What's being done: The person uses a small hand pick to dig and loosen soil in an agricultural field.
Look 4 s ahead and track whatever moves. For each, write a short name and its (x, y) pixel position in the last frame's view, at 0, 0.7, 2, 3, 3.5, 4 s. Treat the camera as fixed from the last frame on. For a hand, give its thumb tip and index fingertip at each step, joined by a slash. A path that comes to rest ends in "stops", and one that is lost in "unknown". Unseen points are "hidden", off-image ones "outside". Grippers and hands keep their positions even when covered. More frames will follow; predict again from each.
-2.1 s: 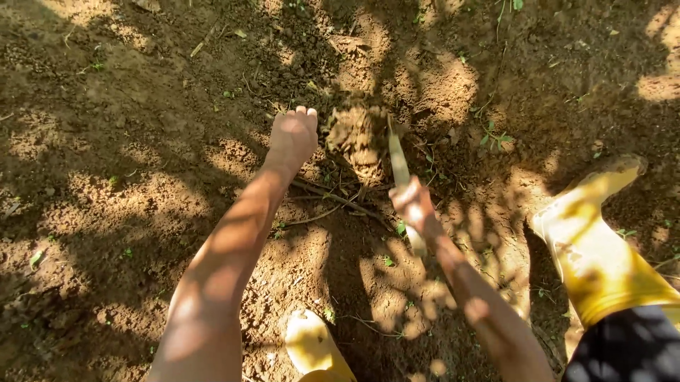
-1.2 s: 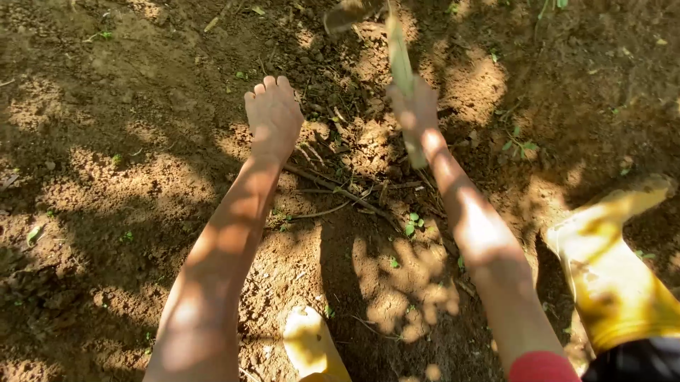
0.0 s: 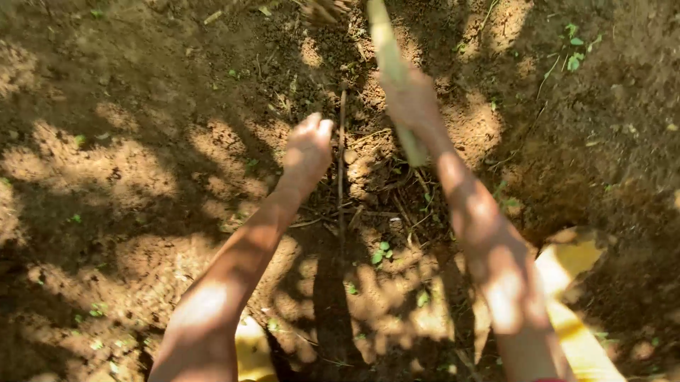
small hand hoe with wooden handle: (390, 58) (377, 83) (335, 111) (375, 195) (391, 93) (390, 140)
left hand: (327, 137)/(333, 124) (322, 166)/(313, 167) (346, 230)/(321, 225) (284, 185)/(273, 172) (345, 196)/(332, 185) (379, 207)/(372, 212)
right hand: (371, 86)/(383, 80) (372, 111)/(386, 109) (317, 134)/(330, 132) (375, 229)/(389, 209) (370, 115)/(383, 108) (382, 170)/(402, 162)

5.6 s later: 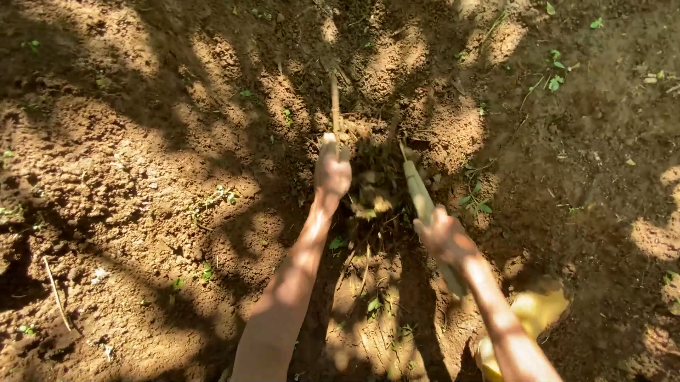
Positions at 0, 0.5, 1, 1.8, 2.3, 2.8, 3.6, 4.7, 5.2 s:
small hand hoe with wooden handle: (420, 194) (438, 116) (367, 138) (439, 218) (351, 106) (338, 162) (356, 95) (414, 232) (439, 140)
long brown stick: (336, 111) (356, 144) (399, 199) stops
left hand: (342, 145)/(342, 142) (369, 181)/(359, 181) (311, 171)/(305, 159) (327, 176)/(317, 165) (325, 192)/(324, 181) (294, 159)/(288, 144) (328, 179)/(315, 169) (343, 155)/(339, 154) (374, 213)/(360, 207)
right hand: (447, 200)/(424, 196) (423, 158)/(440, 147) (352, 161)/(367, 161) (460, 252)/(471, 225) (348, 141)/(351, 132) (342, 175)/(353, 176) (339, 120)/(349, 118) (426, 262)/(433, 245) (420, 160)/(435, 165)

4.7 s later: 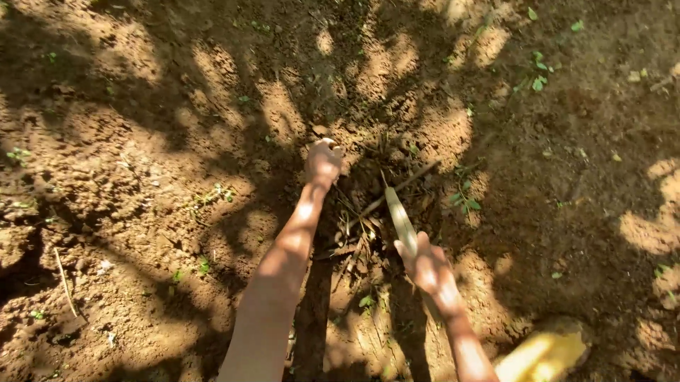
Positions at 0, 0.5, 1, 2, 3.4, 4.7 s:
small hand hoe with wooden handle: (401, 220) (428, 134) (418, 230) (415, 209) (426, 223) (406, 215)
left hand: (335, 150)/(332, 150) (364, 203)/(352, 199) (366, 161)/(363, 151) (319, 182)/(320, 175) (353, 181)/(348, 170) (361, 194)/(352, 183)
right hand: (412, 248)/(418, 231) (410, 154)/(426, 159) (433, 250)/(420, 245) (411, 238)/(426, 228) (430, 262)/(445, 250) (403, 243)/(413, 236)

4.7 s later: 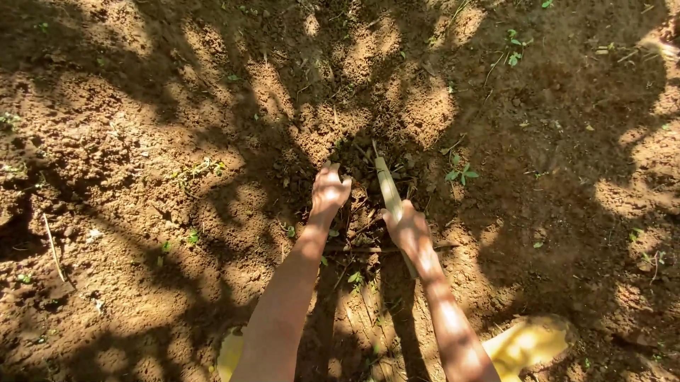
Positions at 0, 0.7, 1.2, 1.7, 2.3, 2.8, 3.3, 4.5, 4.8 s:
small hand hoe with wooden handle: (389, 191) (389, 142) (343, 107) (345, 110) (361, 161) (354, 218) (390, 140) (410, 232) (404, 209)
left hand: (347, 174)/(338, 163) (348, 187)/(344, 175) (350, 206)/(347, 203) (364, 222)/(358, 220) (323, 215)/(313, 205) (304, 192)/(296, 176) (356, 231)/(339, 219) (348, 180)/(340, 185) (360, 217)/(364, 192)
right hand: (386, 218)/(396, 211) (385, 167)/(396, 164) (334, 120)/(345, 123) (339, 126)/(347, 128) (361, 179)/(367, 172) (360, 236)/(364, 236) (373, 163)/(387, 159) (413, 262)/(421, 260) (407, 240)/(414, 231)

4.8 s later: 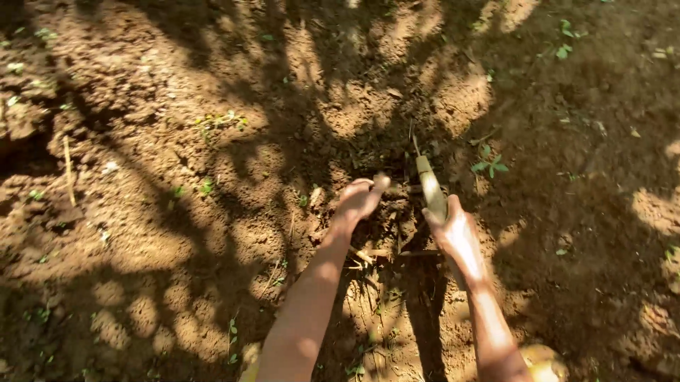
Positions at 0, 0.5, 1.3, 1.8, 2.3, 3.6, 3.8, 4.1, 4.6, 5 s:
small hand hoe with wooden handle: (430, 188) (418, 180) (405, 223) (418, 216) (419, 213) (408, 219) (405, 221) (413, 218) (400, 227) (394, 228)
left hand: (387, 182)/(393, 162) (357, 167)/(342, 167) (352, 168)/(347, 159) (384, 159)/(380, 144) (352, 154)/(346, 148) (360, 165)/(358, 158) (355, 170)/(350, 163) (338, 176)/(336, 173) (347, 164)/(346, 161) (331, 170)/(330, 168)
right hand: (429, 220)/(437, 212) (412, 223)/(427, 207) (412, 259)/(422, 247) (426, 257)/(427, 247) (420, 246)/(431, 234) (405, 252)/(413, 245) (414, 250)/(411, 249) (406, 251)/(420, 243) (391, 256)/(404, 239) (402, 253)/(393, 254)

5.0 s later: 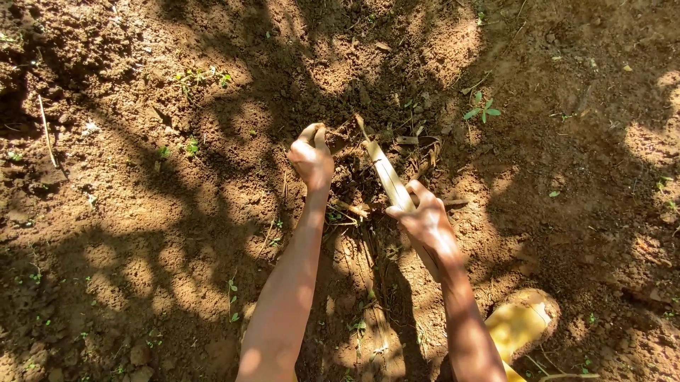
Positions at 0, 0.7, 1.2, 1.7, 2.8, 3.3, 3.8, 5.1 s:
small hand hoe with wooden handle: (388, 178) (401, 171) (393, 177) (403, 110) (466, 138) (443, 185) (479, 131) (417, 195)
left hand: (321, 124)/(320, 123) (313, 143)/(312, 139) (323, 121)/(325, 120) (313, 159)/(312, 156) (363, 166)/(357, 149) (365, 170)/(358, 151) (368, 177)/(357, 156) (338, 156)/(329, 140)
right hand: (398, 202)/(388, 203) (425, 178)/(405, 172) (440, 165)/(414, 145) (413, 130)/(401, 129) (467, 187)/(460, 184) (432, 203)/(442, 194) (482, 156)/(488, 147) (430, 232)/(419, 221)

